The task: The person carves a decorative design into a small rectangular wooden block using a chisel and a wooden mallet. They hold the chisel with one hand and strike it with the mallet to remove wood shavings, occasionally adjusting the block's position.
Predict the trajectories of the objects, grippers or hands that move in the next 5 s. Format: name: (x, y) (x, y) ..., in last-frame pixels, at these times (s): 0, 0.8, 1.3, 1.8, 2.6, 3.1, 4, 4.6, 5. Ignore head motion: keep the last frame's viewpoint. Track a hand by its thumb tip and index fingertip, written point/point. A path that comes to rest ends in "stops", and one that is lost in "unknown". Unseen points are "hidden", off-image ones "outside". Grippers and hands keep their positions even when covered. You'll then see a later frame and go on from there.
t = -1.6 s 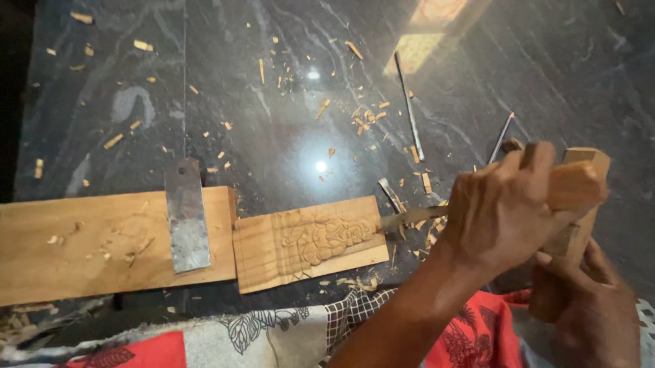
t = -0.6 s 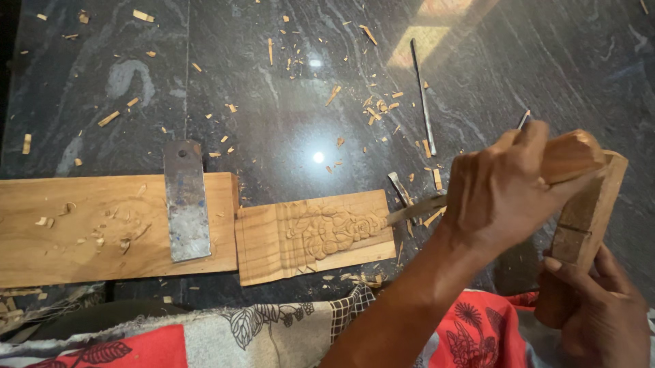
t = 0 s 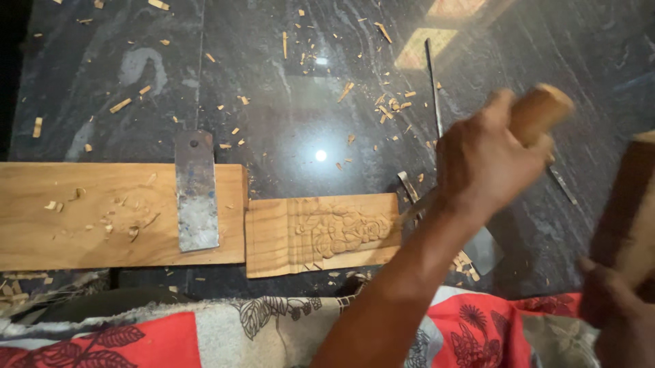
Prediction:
wooden-handled chisel: (486, 158) (504, 168) (478, 146) (311, 191) (543, 313) (539, 313) (528, 305) (519, 288) (504, 292)
wooden mallet: (626, 225) (631, 150) (634, 103) (533, 254) (547, 262) stops
small carved wooden block: (322, 234) (322, 234) (322, 234) (322, 234) (322, 234) (324, 229) (325, 197) (348, 201) (357, 218)
left hand: (545, 132)/(517, 109) (558, 155)/(532, 129) (533, 100)/(502, 84) (350, 41)/(314, 56) (393, 289)/(379, 234) (399, 287)/(424, 244) (369, 254)/(311, 184) (402, 256)/(308, 198) (401, 277)/(316, 219)
right hand: (538, 247)/(563, 219) (436, 183)/(447, 161) (490, 204)/(503, 184) (517, 275)/(535, 260) (553, 293)/(529, 289) (547, 294)/(525, 294) (532, 298)/(517, 268) (513, 299)/(505, 266) (494, 298)/(491, 260)

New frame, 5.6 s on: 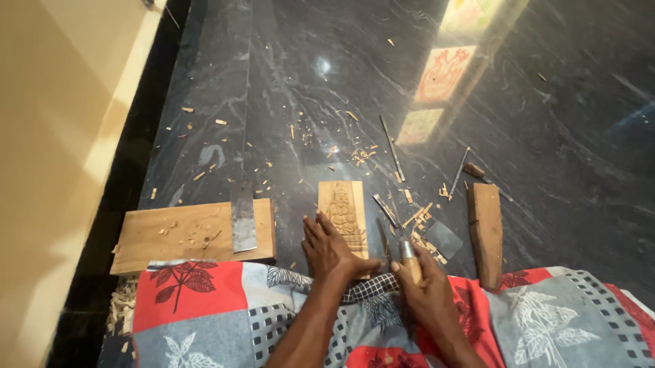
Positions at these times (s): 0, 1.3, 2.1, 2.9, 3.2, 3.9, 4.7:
wooden-handled chisel: (406, 252) (390, 259) (396, 265) (393, 268) (395, 265) (396, 254) (395, 267)
left hand: (378, 264)/(314, 212) (328, 197)/(330, 179) (332, 186)/(337, 179) (339, 188)/(340, 179) stops
right hand: (396, 265)/(409, 244) (388, 275)/(397, 250) (396, 288)/(400, 268) (396, 284)/(399, 256) (399, 282)/(400, 254) (399, 266)/(403, 243) (399, 282)/(401, 256)

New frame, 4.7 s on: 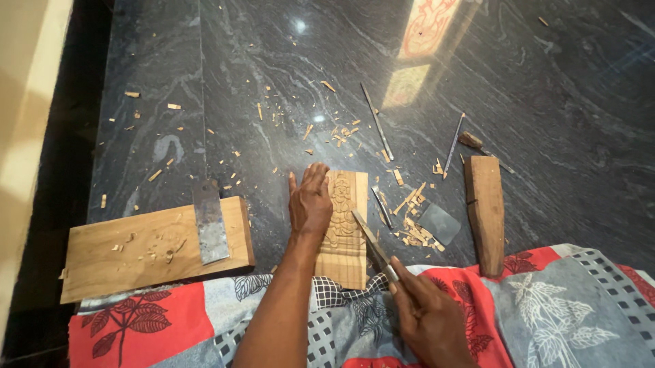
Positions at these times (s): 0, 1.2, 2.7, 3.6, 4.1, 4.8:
wooden-handled chisel: (390, 272) (405, 255) (375, 252) (372, 249) (382, 254) (377, 245)
left hand: (324, 180)/(326, 166) (317, 177)/(315, 165) stops
right hand: (394, 289)/(396, 259) (396, 271)/(408, 256) (378, 274)/(374, 242) (373, 270)/(372, 236) (384, 262)/(386, 231) (381, 268)/(378, 238)

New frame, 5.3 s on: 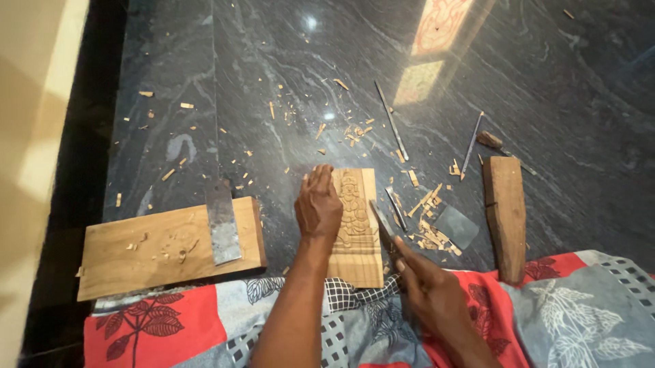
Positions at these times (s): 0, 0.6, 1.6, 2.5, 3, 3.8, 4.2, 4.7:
wooden-handled chisel: (394, 256) (391, 260) (391, 255) (388, 259) (385, 254) (391, 257) (387, 255) (410, 265)
left hand: (329, 180)/(329, 168) (334, 181)/(338, 168) (390, 220)/(319, 205) (381, 219)/(321, 206) (383, 216)/(328, 210) (384, 221)/(322, 210) (379, 216)/(325, 210) (400, 222)/(340, 209)
right hand: (401, 269)/(401, 240) (396, 283)/(392, 250) (396, 278)/(393, 249) (394, 286)/(391, 255) (386, 280)/(385, 252) (399, 286)/(393, 253) (396, 282)/(390, 251) (413, 277)/(413, 249)

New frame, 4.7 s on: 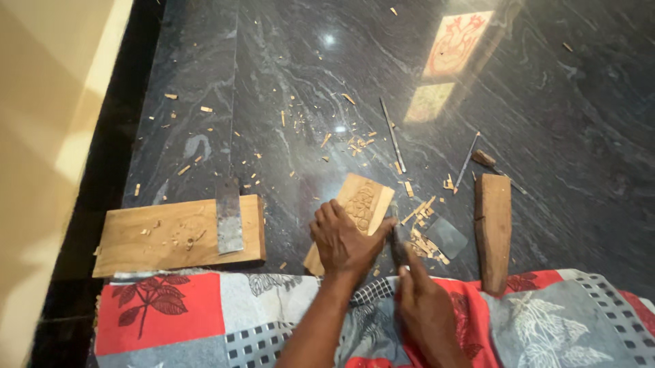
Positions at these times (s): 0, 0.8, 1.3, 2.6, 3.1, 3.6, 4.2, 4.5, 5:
wooden-handled chisel: (402, 264) (395, 262) (391, 263) (392, 257) (394, 260) (390, 257) (399, 257) (393, 258) (388, 256)
left hand: (394, 221)/(338, 206) (399, 232)/(344, 197) (396, 231)/(346, 194) (396, 230)/(350, 196) (397, 232)/(349, 195) (389, 226)/(349, 198) (407, 230)/(347, 193) (401, 229)/(347, 193) (396, 223)/(348, 195)
right hand: (404, 275)/(407, 249) (396, 285)/(397, 256) (394, 289)/(395, 257) (393, 284)/(394, 253) (396, 285)/(397, 254) (391, 280)/(392, 250) (400, 280)/(401, 250) (391, 278)/(394, 247) (388, 281)/(395, 247)

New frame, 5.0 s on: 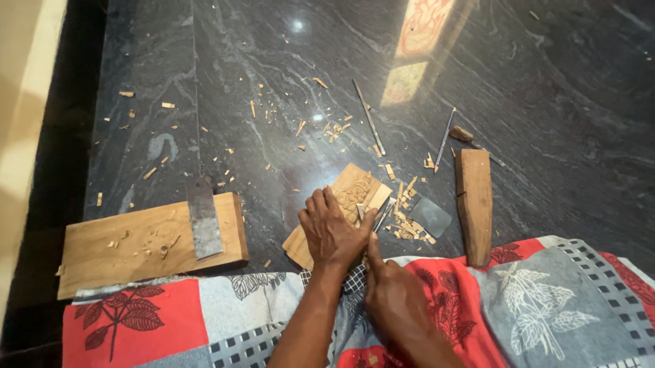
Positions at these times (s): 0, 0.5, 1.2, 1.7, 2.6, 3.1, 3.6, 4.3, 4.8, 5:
wooden-handled chisel: (369, 245) (394, 251) (376, 249) (375, 248) (376, 247) (376, 248) (375, 248) (381, 247) (373, 246) (373, 246)
left hand: (375, 211)/(324, 187) (385, 214)/(323, 186) (387, 221)/(325, 185) (384, 220)/(324, 185) (379, 219)/(325, 186) (380, 219)/(324, 186) (375, 217)/(327, 189) (388, 225)/(319, 187) (380, 221)/(320, 186) (378, 219)/(320, 186)
right hand: (371, 270)/(376, 235) (393, 262)/(392, 238) (379, 268)/(376, 243) (377, 267)/(375, 240) (381, 270)/(377, 244) (378, 268)/(374, 240) (379, 264)/(377, 240) (380, 268)/(381, 241) (374, 271)/(375, 240) (371, 275)/(374, 236)

